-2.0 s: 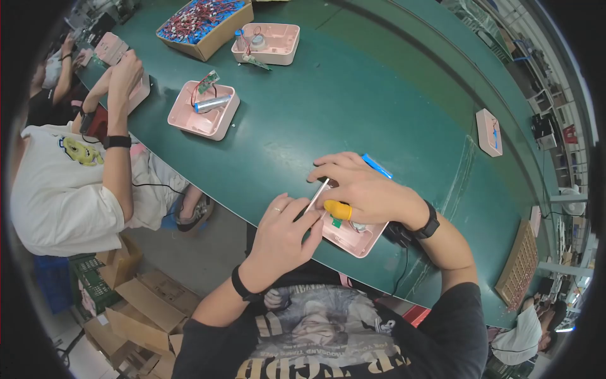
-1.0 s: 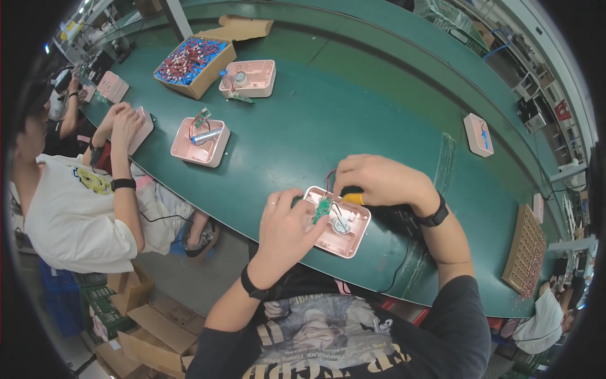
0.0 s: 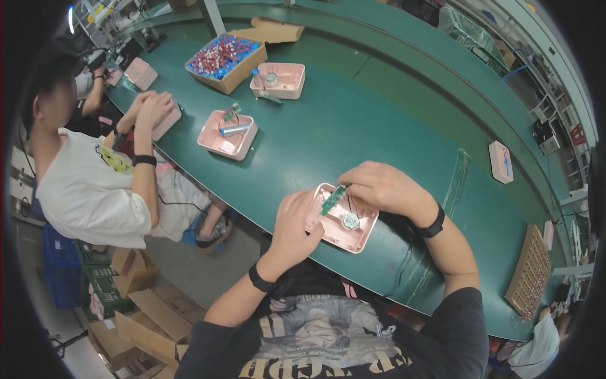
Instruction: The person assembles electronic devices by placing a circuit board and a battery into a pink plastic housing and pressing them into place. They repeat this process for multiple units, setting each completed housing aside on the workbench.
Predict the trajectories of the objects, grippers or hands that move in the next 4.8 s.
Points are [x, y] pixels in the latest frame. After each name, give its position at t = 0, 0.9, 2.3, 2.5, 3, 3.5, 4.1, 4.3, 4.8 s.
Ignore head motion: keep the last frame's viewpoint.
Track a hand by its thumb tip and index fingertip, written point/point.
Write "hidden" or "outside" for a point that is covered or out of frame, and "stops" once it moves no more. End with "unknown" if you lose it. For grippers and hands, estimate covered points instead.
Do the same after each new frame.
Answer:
pink plastic housing: [343, 219] [332, 226] [351, 207] [351, 207] [336, 203] [310, 222] [328, 217] [353, 202] [373, 196]
green circuit board: [332, 200] [329, 214] [321, 201] [321, 201] [318, 200] [325, 200] [330, 201] [312, 200] [312, 199]
blue cylindrical battery: hidden hidden [361, 181] [364, 176] [351, 206] [354, 199] [358, 190] [361, 184] [374, 191]
left hand: [320, 225]/[314, 191] [328, 225]/[328, 205] [318, 219]/[317, 216] [317, 216]/[314, 214] [316, 213]/[312, 212] [322, 213]/[317, 213] [325, 215]/[320, 213] [305, 214]/[302, 212] [307, 212]/[305, 209]
right hand: [358, 203]/[356, 193] [353, 213]/[349, 203] [361, 189]/[357, 179] [357, 185]/[349, 172] [352, 216]/[346, 208] [350, 213]/[346, 208] [365, 199]/[356, 183] [349, 199]/[345, 187] [348, 202]/[335, 193]

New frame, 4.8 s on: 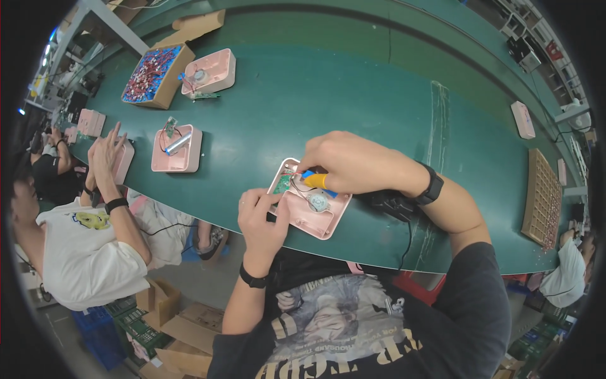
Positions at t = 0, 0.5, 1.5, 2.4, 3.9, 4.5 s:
pink plastic housing: [310, 200] [307, 200] [319, 115] [397, 46] stops
pink plastic housing: [177, 149] [177, 149] [177, 149] [285, 167] [297, 179] [311, 202]
green circuit board: [282, 185] [285, 184] [307, 97] hidden hidden hidden
blue cylindrical battery: [319, 183] [312, 184] [339, 107] [410, 50] stops
green circuit board: [170, 126] [170, 126] [170, 126] [279, 142] [294, 153] [282, 157]
blue cylindrical battery: [178, 144] [178, 144] [178, 144] [303, 167] hidden hidden
left hand: [281, 200]/[278, 198] [285, 199]/[281, 197] [232, 180]/[221, 169] [290, 203]/[289, 195] [274, 162]/[263, 147] [294, 202]/[284, 171]
right hand: [318, 179]/[302, 173] [318, 184]/[302, 170] [348, 144]/[352, 141] [315, 168]/[306, 153] [314, 159]/[312, 149] [314, 157]/[308, 148]

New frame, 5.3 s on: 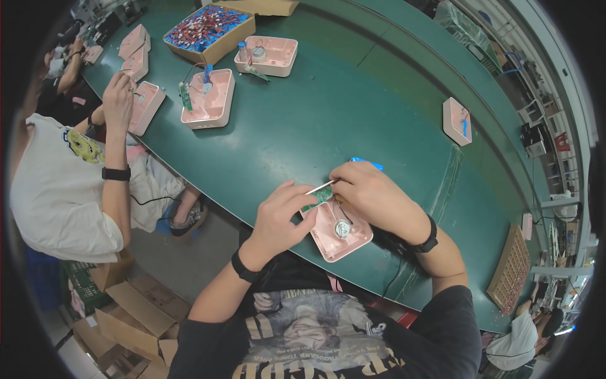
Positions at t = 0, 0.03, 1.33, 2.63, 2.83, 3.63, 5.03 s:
pink plastic housing: [336, 225] [337, 225] [337, 214] [339, 216] [339, 217] [333, 209] [455, 117]
pink plastic housing: [208, 99] [208, 99] [208, 99] [208, 99] [208, 99] [208, 99] [313, 187]
green circuit board: [317, 198] [318, 198] [310, 194] [310, 194] [309, 195] [308, 185] hidden
blue cylindrical battery: [367, 164] [367, 164] [355, 211] [355, 210] [355, 212] [345, 200] [463, 124]
green circuit board: [186, 96] [186, 96] [186, 96] [186, 96] [186, 96] [186, 96] [316, 162]
blue cylindrical battery: [207, 74] [207, 74] [207, 74] [207, 74] [207, 74] [207, 74] [340, 186]
left hand: [314, 210]/[315, 197] [313, 210]/[314, 198] [305, 207]/[305, 203] [305, 207]/[304, 203] [305, 208]/[304, 204] [303, 201]/[301, 192] [286, 212]/[279, 198]
right hand: [341, 200]/[338, 190] [340, 200]/[337, 190] [348, 204]/[342, 192] [337, 193]/[324, 182] [332, 193]/[319, 183] [364, 242]/[364, 234] [394, 122]/[398, 107]

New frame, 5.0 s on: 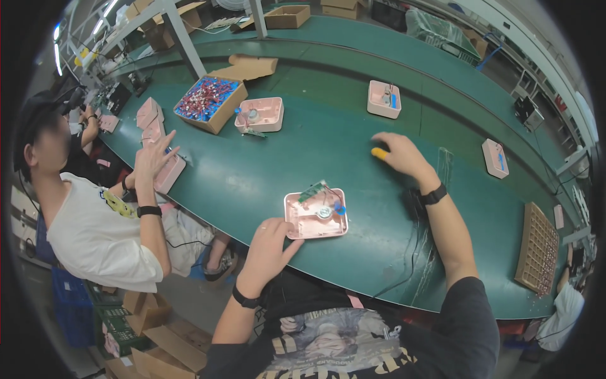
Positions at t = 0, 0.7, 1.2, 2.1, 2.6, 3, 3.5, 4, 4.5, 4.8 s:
pink plastic housing: [316, 214] [327, 226] [317, 226] [320, 237] [319, 227] [315, 236] [315, 232] [318, 227] [321, 225] [320, 222]
green circuit board: [312, 191] [335, 203] [328, 207] [314, 215] [313, 205] [304, 221] [308, 221] stops
blue cylindrical battery: [339, 208] [336, 230] [334, 227] [339, 199] [350, 178] [350, 178] [350, 178] [341, 197] [344, 220] [343, 229]
left hand: [299, 240]/[290, 229] [327, 200]/[327, 179] [311, 207]/[306, 202] [310, 207]/[311, 195] [300, 233]/[294, 209] [310, 236]/[308, 213] [311, 234]/[310, 220] [310, 234]/[312, 228] stops
right hand: [379, 143]/[379, 128] [360, 214]/[356, 205] [342, 228]/[337, 218] [335, 216]/[326, 209] [342, 208]/[334, 201] [332, 223]/[326, 213] [335, 222]/[333, 215] [348, 199]/[338, 192] [341, 216]/[334, 210] [340, 227]/[331, 221]

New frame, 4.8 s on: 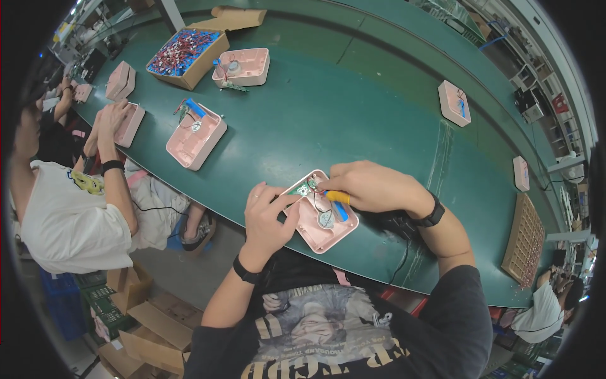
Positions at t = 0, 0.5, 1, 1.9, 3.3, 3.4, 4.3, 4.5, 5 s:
pink plastic housing: [321, 212] [329, 217] [341, 201] [431, 87] stops
pink plastic housing: [196, 136] [196, 136] [196, 136] [306, 179] [313, 190] [316, 190] [322, 194] [323, 198] [323, 200]
green circuit board: [300, 191] [301, 189] [293, 162] hidden hidden hidden hidden hidden hidden
blue cylindrical battery: [339, 208] [338, 209] [341, 176] [442, 93] stops
green circuit board: [181, 110] [181, 110] [181, 110] [309, 144] [305, 156] [304, 156] [297, 171] [301, 179] [301, 177]
blue cylindrical battery: [195, 108] [195, 108] [195, 108] [328, 160] [337, 147] [333, 144] [341, 137] stops
left hand: [295, 205]/[296, 199] [294, 204]/[295, 198] [247, 167]/[229, 148] [290, 209]/[292, 203] [302, 204]/[279, 161] [304, 218]/[277, 164] [295, 193]/[291, 165] [296, 193]/[294, 171] [295, 193]/[297, 182]
right hand: [331, 200]/[321, 192] [330, 198]/[326, 184] [344, 198]/[341, 193] [346, 149]/[342, 133] [332, 165]/[327, 154] [331, 164]/[327, 153] [324, 173]/[319, 160] [327, 178]/[319, 165] [323, 179]/[320, 169]

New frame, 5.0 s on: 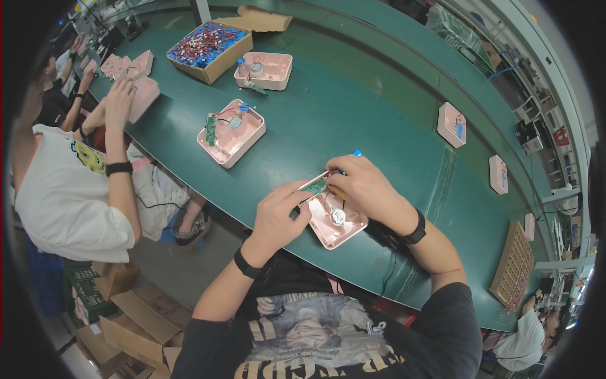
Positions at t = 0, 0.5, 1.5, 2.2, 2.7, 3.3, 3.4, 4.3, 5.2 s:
pink plastic housing: [332, 213] [331, 204] [303, 186] [303, 187] [316, 207] [319, 202] [319, 203] [313, 192] [404, 88]
pink plastic housing: [232, 134] [232, 134] [232, 134] [232, 134] [232, 134] [232, 134] [232, 134] [232, 134] [277, 146]
green circuit board: [315, 189] [311, 186] [286, 166] [286, 166] [302, 183] [302, 180] [302, 180] [296, 172] hidden
blue cylindrical battery: [357, 153] [344, 160] [315, 155] [315, 155] [315, 155] [344, 178] [339, 184] [325, 178] [415, 91]
left hand: [305, 204]/[308, 193] [304, 200]/[301, 196] [274, 186]/[273, 186] [275, 185]/[275, 185] [289, 194]/[288, 192] [292, 196]/[289, 195] [292, 196]/[289, 194] [289, 188]/[285, 181] [277, 192]/[275, 166]
right hand: [334, 192]/[332, 183] [341, 179]/[335, 172] [326, 197]/[315, 192] [333, 194]/[329, 191] [339, 175]/[331, 162] [331, 183]/[329, 169] [325, 191]/[324, 175] [338, 219]/[337, 212] [394, 118]/[398, 104]

